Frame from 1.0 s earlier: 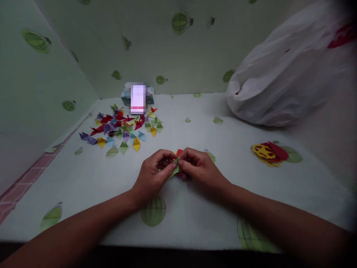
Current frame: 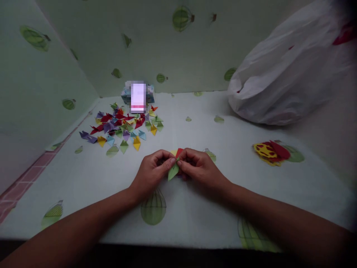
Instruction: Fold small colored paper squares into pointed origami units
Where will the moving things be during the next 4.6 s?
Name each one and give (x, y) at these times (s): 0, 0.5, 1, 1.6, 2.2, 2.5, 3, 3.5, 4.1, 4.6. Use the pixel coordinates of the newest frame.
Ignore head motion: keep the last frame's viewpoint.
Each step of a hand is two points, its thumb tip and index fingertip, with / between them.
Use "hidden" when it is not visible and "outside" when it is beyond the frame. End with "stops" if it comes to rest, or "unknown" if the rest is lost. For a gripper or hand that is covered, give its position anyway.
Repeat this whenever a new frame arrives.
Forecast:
green folded origami paper: (173, 170) (174, 171) (173, 171) (174, 170) (176, 169) (176, 166) (175, 162) (176, 164) (176, 168) (176, 168)
right hand: (177, 163)/(182, 168) (178, 164)/(180, 169) (178, 163)/(180, 169) (177, 162)/(182, 168) (180, 158)/(184, 167) (181, 154)/(185, 164) (177, 158)/(181, 164) (177, 158)/(184, 165) (178, 161)/(183, 166) (178, 162)/(184, 167)

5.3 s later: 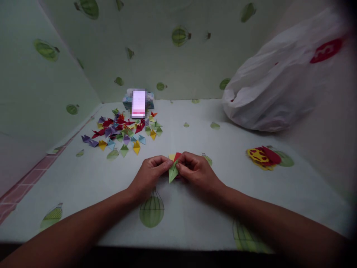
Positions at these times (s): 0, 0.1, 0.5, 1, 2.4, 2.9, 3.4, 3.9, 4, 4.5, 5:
green folded origami paper: (173, 172) (173, 172) (173, 172) (173, 172) (174, 172) (174, 173) (174, 173) (174, 170) (175, 172) (176, 168) (177, 163)
left hand: (175, 161)/(173, 169) (175, 161)/(173, 169) (175, 161)/(173, 169) (175, 161)/(173, 169) (175, 162)/(175, 169) (176, 162)/(174, 169) (177, 165)/(173, 168) (180, 168)/(171, 161) (181, 169)/(172, 162) (179, 167)/(175, 173) (175, 163)/(172, 171)
right hand: (176, 166)/(181, 171) (176, 166)/(181, 171) (176, 165)/(181, 171) (176, 166)/(180, 172) (176, 165)/(180, 171) (176, 165)/(180, 171) (175, 166)/(180, 170) (174, 163)/(178, 168) (174, 163)/(178, 168) (176, 159)/(181, 168) (177, 156)/(182, 166)

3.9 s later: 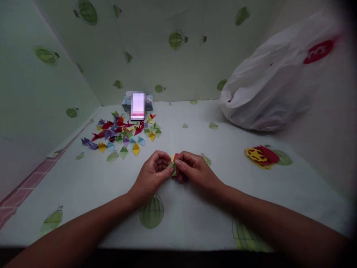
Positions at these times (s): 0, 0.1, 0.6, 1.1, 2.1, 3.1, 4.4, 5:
green folded origami paper: (173, 170) (174, 173) (175, 169) (176, 164) (174, 162) stops
left hand: (178, 168)/(170, 162) (179, 169)/(171, 163) (178, 167)/(174, 174) (174, 164)/(171, 172) (173, 159)/(171, 169) (172, 160)/(170, 164) (177, 167)/(172, 164) (172, 166)/(172, 168)

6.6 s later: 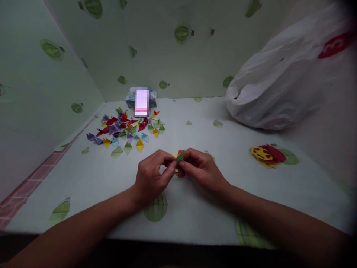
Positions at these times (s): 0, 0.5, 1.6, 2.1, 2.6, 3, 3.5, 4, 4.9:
left hand: (173, 162)/(176, 165) (173, 162)/(174, 161) (175, 161)/(176, 163) (175, 160)/(173, 161) (181, 160)/(178, 162) (179, 159)/(175, 160) (175, 163)/(172, 161) (176, 162)/(174, 160) (175, 159)/(174, 162)

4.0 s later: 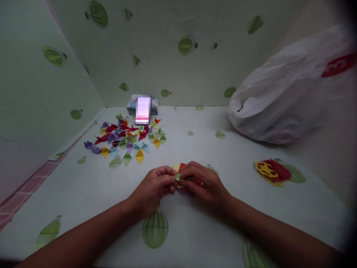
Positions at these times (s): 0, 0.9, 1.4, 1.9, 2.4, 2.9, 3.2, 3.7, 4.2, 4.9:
left hand: (178, 180)/(176, 178) (177, 176)/(176, 180) (179, 179)/(176, 180) (175, 170)/(172, 173) (179, 175)/(178, 174) (177, 178)/(177, 184) (178, 181)/(177, 181) (174, 174)/(175, 174) (177, 177)/(176, 180) (177, 177)/(179, 181)
right hand: (183, 181)/(180, 183) (185, 176)/(187, 180) (184, 175)/(190, 176) (185, 171)/(185, 172) (183, 173)/(184, 178) (183, 180)/(184, 184) (181, 180)/(184, 183) (186, 179)/(184, 184) (186, 174)/(185, 176) (181, 180)/(183, 185)

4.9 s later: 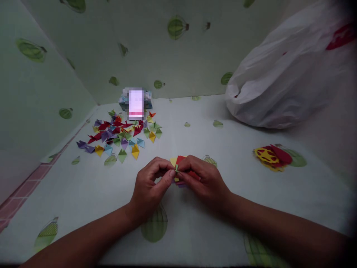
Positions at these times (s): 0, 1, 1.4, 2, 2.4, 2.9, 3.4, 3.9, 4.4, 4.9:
left hand: (173, 170)/(175, 174) (172, 170)/(174, 173) (172, 170)/(174, 174) (173, 170)/(168, 165) (177, 169)/(167, 164) (177, 171)/(172, 168) (181, 177)/(179, 175) (172, 170)/(173, 171) (172, 172)/(170, 177) (174, 171)/(168, 160)
right hand: (177, 173)/(179, 178) (177, 172)/(180, 173) (179, 171)/(181, 176) (178, 172)/(176, 170) (176, 170)/(176, 171) (178, 165)/(179, 170) (179, 162)/(181, 168) (177, 170)/(181, 170) (176, 173)/(182, 172) (177, 169)/(182, 172)

